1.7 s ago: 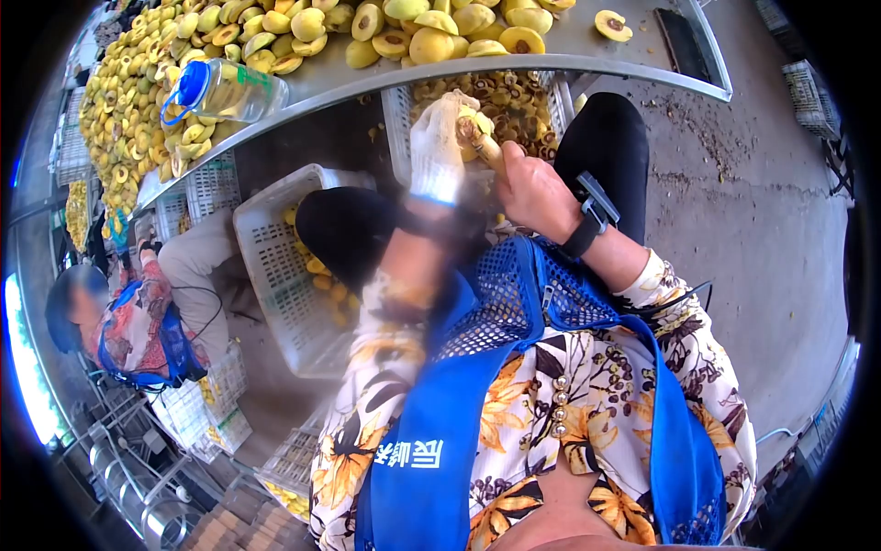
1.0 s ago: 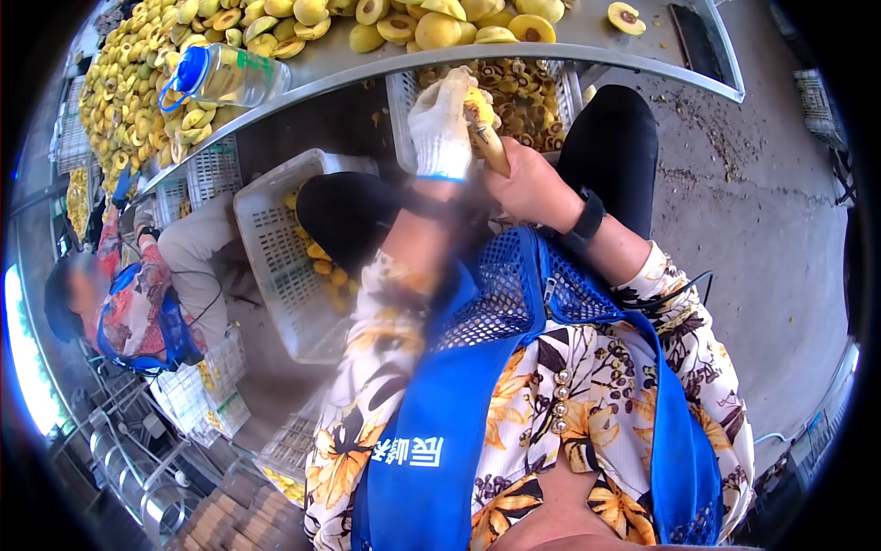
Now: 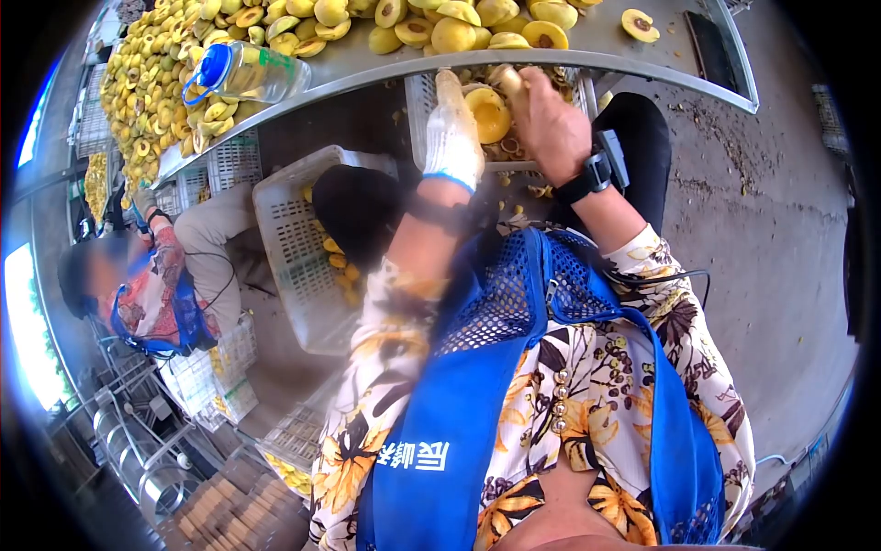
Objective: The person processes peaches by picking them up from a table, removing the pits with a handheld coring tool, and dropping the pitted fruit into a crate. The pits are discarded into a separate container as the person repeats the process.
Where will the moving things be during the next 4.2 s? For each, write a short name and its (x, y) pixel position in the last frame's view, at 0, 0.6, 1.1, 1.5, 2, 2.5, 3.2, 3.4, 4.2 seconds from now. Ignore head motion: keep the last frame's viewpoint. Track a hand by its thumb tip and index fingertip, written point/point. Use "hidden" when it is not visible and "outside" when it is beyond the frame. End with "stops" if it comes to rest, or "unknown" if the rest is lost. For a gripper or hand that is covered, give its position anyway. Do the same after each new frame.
wooden-handled coring tool: (512, 85) (523, 102) (566, 71) (517, 61) (494, 125) (494, 135) (497, 135) (490, 148) (473, 154)
yellow peach half: (458, 12) (458, 12) (456, 32) (476, 80) (469, 104) (472, 117) (487, 105) (484, 116) hidden
left hand: (441, 73)/(481, 87) (352, 95)/(329, 89) (458, 15)/(450, 19) (438, 68)/(460, 52) (414, 81)/(463, 77) (448, 65)/(486, 99) (466, 73)/(482, 82) (461, 83)/(476, 90) (371, 55)/(365, 63)
right hand: (503, 104)/(526, 80) (517, 122)/(533, 107) (540, 96)/(564, 66) (485, 81)/(483, 78) (493, 152)/(512, 140) (499, 170)/(511, 158) (494, 162)/(499, 150) (490, 177)/(486, 170) (466, 177)/(473, 181)

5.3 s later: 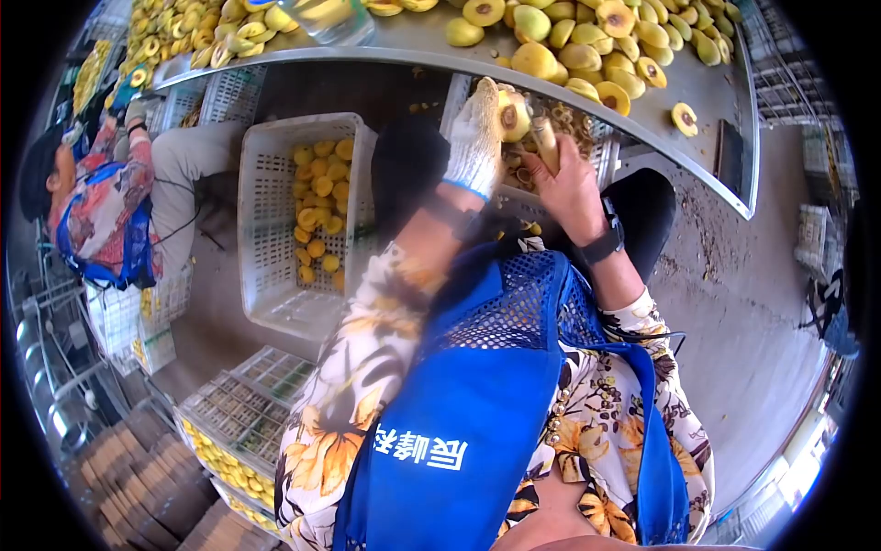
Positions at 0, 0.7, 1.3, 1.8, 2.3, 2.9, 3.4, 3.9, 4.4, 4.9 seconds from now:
wooden-handled coring tool: (545, 141) (540, 165) (537, 173) (529, 174) (592, 125) (540, 138) (524, 166) (550, 152) (579, 121) (555, 163)
yellow peach half: (511, 116) (534, 131) (515, 133) hidden hidden hidden hidden hidden hidden hidden
yellow peach half: (483, 10) (483, 10) (483, 10) (483, 10) (514, 63) (492, 132) (505, 140) (501, 132) (514, 140) (518, 132)
left hand: (483, 90)/(509, 91) (529, 103)/(537, 113) (507, 94)/(528, 112) (478, 19)/outside (529, 79)/(542, 25) (469, 93)/(504, 105) (500, 96)/(526, 123) (492, 97)/(512, 103) (520, 117)/(534, 121) (513, 103)/(538, 107)
right hand: (528, 156)/(547, 142) (531, 188)/(537, 189) (520, 210)/(518, 198) (522, 195)/(536, 191) (569, 137)/(574, 122) (521, 159)/(545, 151) (529, 200)/(542, 193) (527, 172)/(541, 160) (566, 140)/(582, 114) (546, 189)/(564, 185)

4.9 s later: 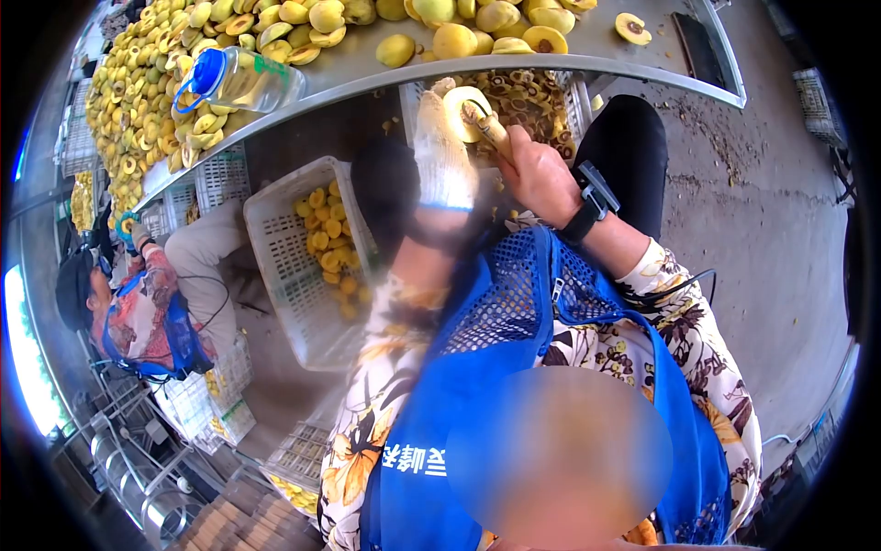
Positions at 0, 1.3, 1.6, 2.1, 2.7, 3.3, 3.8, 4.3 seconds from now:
wooden-handled coring tool: (494, 132) (483, 169) (482, 168) (503, 128) (502, 116) (489, 128) (504, 122) (468, 119)
yellow peach half: (467, 113) (476, 137) (476, 137) (452, 126) (471, 147) hidden hidden hidden
yellow peach half: (395, 50) (395, 50) (395, 50) (395, 50) (395, 50) (395, 50) (389, 49) (441, 96)
left hand: (425, 95)/(457, 84) (460, 100)/(473, 111) (462, 96)/(478, 113) (424, 108)/(455, 104) (447, 118)/(472, 128) (324, 130)/(302, 127) (385, 31)/(390, 28) (397, 78)/(434, 73)
right hand: (496, 162)/(513, 150) (483, 206)/(480, 201) (482, 209)/(478, 204) (492, 160)/(486, 160) (484, 143)/(484, 143) (479, 152)/(483, 142) (499, 145)/(507, 127) (475, 146)/(488, 132)

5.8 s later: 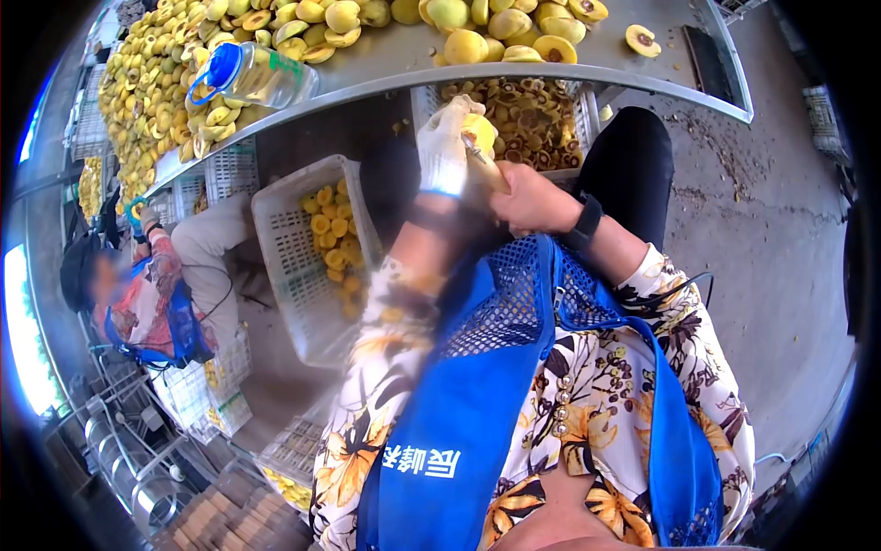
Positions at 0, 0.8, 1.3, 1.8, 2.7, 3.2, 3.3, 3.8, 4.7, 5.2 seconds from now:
wooden-handled coring tool: (485, 165) (517, 145) (507, 128) (519, 94) (498, 140) (491, 145) (485, 152) (489, 162) (483, 172) (463, 174)
yellow peach half: (465, 47) (464, 43) (426, 74) (486, 110) (480, 126) (471, 117) (469, 124) (478, 132) (482, 136) (455, 134)
left hand: (464, 99)/(480, 111) (477, 46)/(444, 30) (379, 44)/(427, 44) (459, 91)/(476, 70) (449, 94)/(471, 90) (440, 83)/(467, 90) (446, 92)/(460, 99) (460, 93)/(476, 106) (461, 101)/(473, 112) (426, 107)/(451, 116)
right hand: (490, 196)/(491, 192) (509, 178)/(512, 183) (508, 153)/(522, 148) (498, 120)/(510, 98) (510, 168)/(522, 162) (496, 168)/(505, 162) (488, 175)/(495, 172) (491, 184)/(494, 178) (480, 211)/(479, 206) (461, 213)/(458, 206)

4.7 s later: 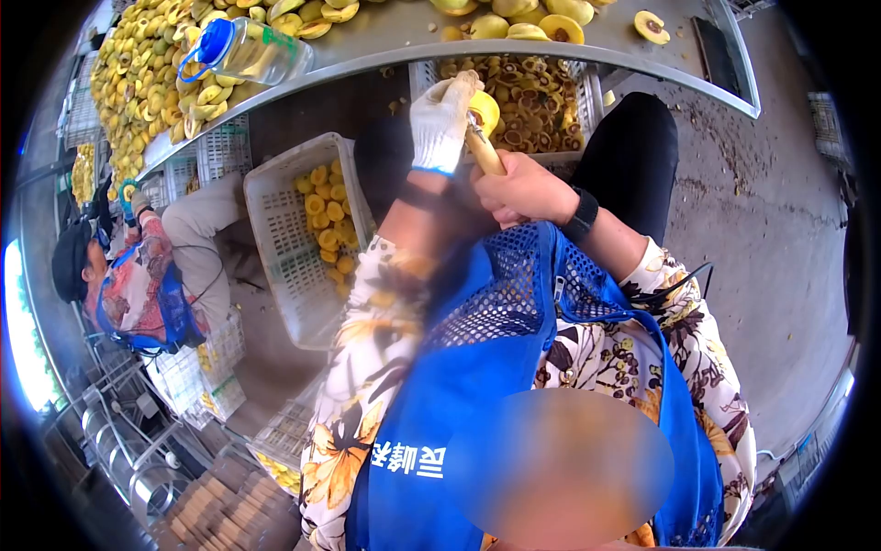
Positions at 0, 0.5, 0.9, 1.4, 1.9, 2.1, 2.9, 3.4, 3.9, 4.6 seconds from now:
wooden-handled coring tool: (483, 149) (462, 150) (475, 143) (531, 127) (568, 87) (545, 45) (520, 104) (519, 102) (502, 129) (503, 141)
yellow peach half: (482, 113) (453, 109) (366, 129) hidden hidden hidden hidden hidden hidden hidden
yellow peach half: (527, 33) (527, 33) (527, 33) (533, 31) (478, 19) (506, 59) (496, 69) (499, 68) (493, 88) (489, 106)
left hand: (461, 76)/(473, 88) (425, 80)/(450, 90) (334, 112)/(369, 109) (551, 44)/(526, 18) (482, 7)/(477, 4) (500, 33)/(500, 35) (483, 61)/(483, 44) (502, 62)/(487, 41) (472, 48)/(492, 66) (474, 66)/(496, 82)
right hand: (479, 189)/(478, 184) (459, 191)/(456, 183) (479, 192)/(476, 188) (516, 152)/(525, 157) (548, 106)/(553, 96) (527, 69)/(532, 53) (520, 134)/(537, 126) (520, 137)/(535, 131) (498, 152)/(506, 143) (502, 185)/(499, 174)

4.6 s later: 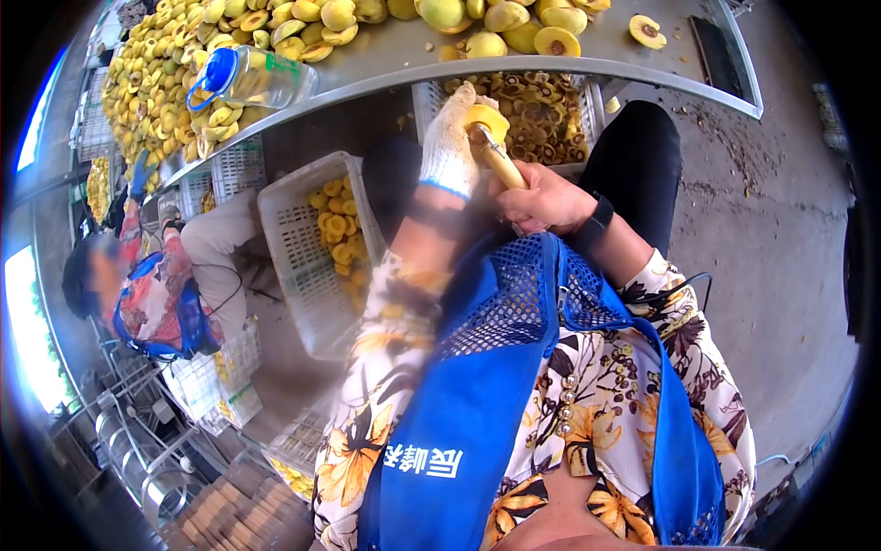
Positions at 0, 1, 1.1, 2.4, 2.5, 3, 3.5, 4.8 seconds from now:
wooden-handled coring tool: (500, 161) (512, 169) (514, 161) (514, 131) (516, 128) (517, 149) (507, 156) (512, 70)
yellow peach half: (556, 43) (556, 43) (556, 43) (480, 111) (489, 109) (496, 117) (507, 124) hidden
yellow peach half: (486, 45) (486, 45) (486, 45) (486, 45) (486, 45) (486, 45) (486, 45) (475, 93)
left hand: (467, 88)/(491, 102) (334, 136)/(315, 137) (358, 100)/(337, 97) (427, 85)/(467, 76) (445, 86)/(478, 80) (474, 72)/(507, 95) (490, 86)/(506, 98) (474, 116)/(447, 62)
right hand: (500, 204)/(496, 193) (518, 190)/(526, 174) (518, 184)/(530, 174) (511, 157)/(532, 150) (516, 157)/(535, 147) (511, 173)/(524, 171) (502, 197)/(503, 195) (493, 95)/(490, 83)

